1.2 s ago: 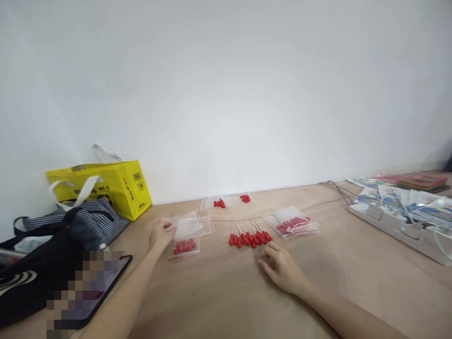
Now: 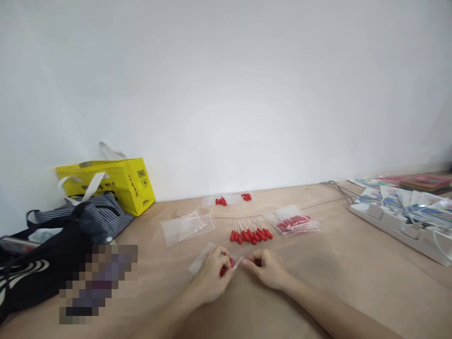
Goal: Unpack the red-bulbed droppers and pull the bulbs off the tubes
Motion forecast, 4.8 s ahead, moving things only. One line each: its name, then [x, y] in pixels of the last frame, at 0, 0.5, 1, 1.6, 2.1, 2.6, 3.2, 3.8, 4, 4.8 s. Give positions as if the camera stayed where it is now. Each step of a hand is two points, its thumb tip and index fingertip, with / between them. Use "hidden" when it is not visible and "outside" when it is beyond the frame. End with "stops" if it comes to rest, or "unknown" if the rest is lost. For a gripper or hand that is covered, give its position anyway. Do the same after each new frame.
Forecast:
clear zip bag: [214, 262] [219, 268] [219, 270] [219, 269] [219, 271] [223, 268] stops
bunch of red-bulbed droppers: [222, 266] [229, 271] [229, 271] [229, 271] [230, 275] [229, 270] [228, 268] [229, 269] [230, 269] [234, 269]
left hand: [231, 268]/[228, 279] [248, 282]/[239, 281] [242, 267]/[240, 280] [238, 268]/[240, 277] [233, 260]/[234, 273] [216, 282]/[221, 266] [218, 278]/[222, 268] stops
right hand: [246, 262]/[251, 271] [245, 252]/[250, 268] [246, 252]/[249, 267] [244, 262]/[248, 274] [251, 268]/[251, 271] [242, 281]/[235, 272] [235, 279]/[233, 261] [240, 279]/[236, 270] [240, 280]/[239, 271] [239, 278]/[231, 276]

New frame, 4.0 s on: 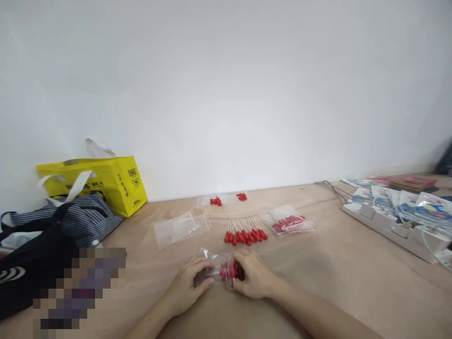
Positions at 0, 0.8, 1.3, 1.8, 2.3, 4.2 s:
bunch of red-bulbed droppers: [224, 272] [228, 273] [234, 273] [247, 267] [267, 240] hidden
right hand: [234, 283]/[234, 273] [233, 281]/[226, 279] [236, 286]/[233, 275] [250, 265]/[247, 260] [269, 234]/[269, 235] [245, 263]/[244, 268]

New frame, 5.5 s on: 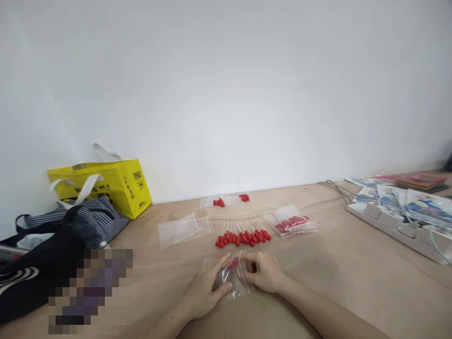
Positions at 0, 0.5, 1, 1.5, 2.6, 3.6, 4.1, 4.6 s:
clear zip bag: [226, 275] [228, 278] [224, 280] [224, 281] [182, 239] [176, 242] stops
clear zip bag: [290, 217] [290, 217] [290, 217] [290, 217] [289, 218] [291, 213] [292, 211] [237, 279]
red-bulbed dropper: [230, 266] [242, 271] [251, 226] [236, 234] hidden hidden hidden hidden
bunch of red-bulbed droppers: hidden hidden hidden hidden hidden hidden [299, 213] [244, 278]
left hand: [230, 285]/[232, 255] [226, 288]/[230, 261] [225, 281]/[229, 264] [224, 278]/[231, 268] [179, 227]/[177, 223] [211, 251]/[214, 247] [221, 266]/[225, 260] [223, 273]/[224, 252]
right hand: [245, 275]/[236, 266] [247, 273]/[251, 270] [255, 228]/[256, 227] [235, 237]/[236, 240] [287, 222]/[287, 224] unknown

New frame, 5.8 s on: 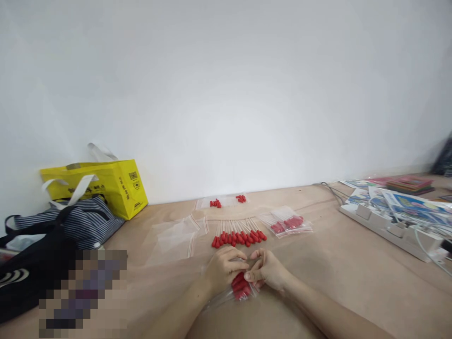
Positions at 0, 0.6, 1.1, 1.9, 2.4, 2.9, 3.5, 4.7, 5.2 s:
left hand: [245, 266]/[249, 271] [241, 263]/[243, 271] [241, 264]/[244, 271] [248, 269]/[243, 277] [236, 270]/[242, 252] [232, 296]/[236, 265] [231, 297]/[236, 265] stops
right hand: [243, 278]/[253, 259] [244, 268]/[248, 264] [244, 275]/[249, 279] [246, 270]/[251, 275] [255, 269]/[252, 260] [253, 273]/[248, 276] [243, 275]/[243, 269] [251, 280]/[247, 278] [253, 277]/[251, 279]

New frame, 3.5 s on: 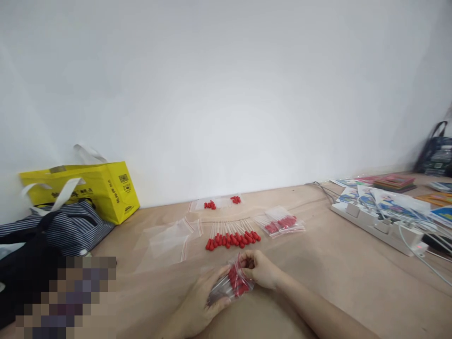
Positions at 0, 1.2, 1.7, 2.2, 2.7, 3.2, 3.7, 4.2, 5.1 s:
clear zip bag: [227, 283] [227, 286] [228, 285] [229, 284] [224, 280] [223, 280] [224, 280] [222, 278] [220, 276]
red-bulbed dropper: hidden [241, 272] [242, 271] [244, 265] [268, 225] [259, 229] [261, 233] stops
bunch of red-bulbed droppers: [234, 281] [237, 290] [238, 290] [239, 289] [232, 284] [232, 284] [232, 284] [232, 284] [229, 282]
left hand: [225, 302]/[230, 268] [228, 305]/[230, 268] [227, 304]/[230, 268] [226, 300]/[229, 269] [221, 298]/[225, 272] [221, 298]/[225, 272] [222, 298]/[224, 272] [220, 299]/[224, 274] [217, 294]/[223, 271]
right hand: [237, 277]/[237, 271] [245, 282]/[241, 281] [247, 280]/[245, 281] [242, 271]/[245, 275] [275, 223]/[272, 225] [259, 232]/[259, 230] [262, 234]/[259, 231] [251, 265]/[253, 268] [233, 279]/[237, 276]

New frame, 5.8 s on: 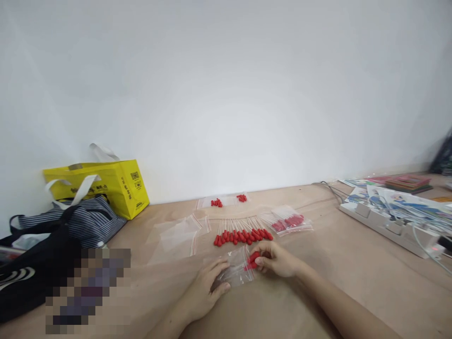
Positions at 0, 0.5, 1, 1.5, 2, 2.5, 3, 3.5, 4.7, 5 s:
clear zip bag: [232, 268] [232, 270] [232, 270] [226, 268] [226, 268] [225, 270] [227, 270] [234, 282] [176, 242] [175, 242]
bunch of red-bulbed droppers: [248, 263] [255, 259] [266, 255] [250, 242] [214, 246] [211, 236] [213, 239] stops
left hand: [227, 285]/[232, 267] [227, 286]/[232, 267] [228, 285]/[232, 268] [235, 243]/[241, 249] [219, 234]/[220, 239] [218, 224]/[215, 223] [218, 234]/[215, 234] [214, 234]/[214, 237] [179, 244]/[181, 231] [184, 248]/[184, 240]
right hand: [252, 263]/[251, 264] [258, 272]/[256, 252] [271, 255]/[268, 253] [255, 248]/[248, 240] [247, 261]/[241, 256] [246, 263]/[251, 269] [251, 264]/[253, 271] [250, 258]/[256, 258] [252, 251]/[256, 254] [281, 233]/[276, 227]

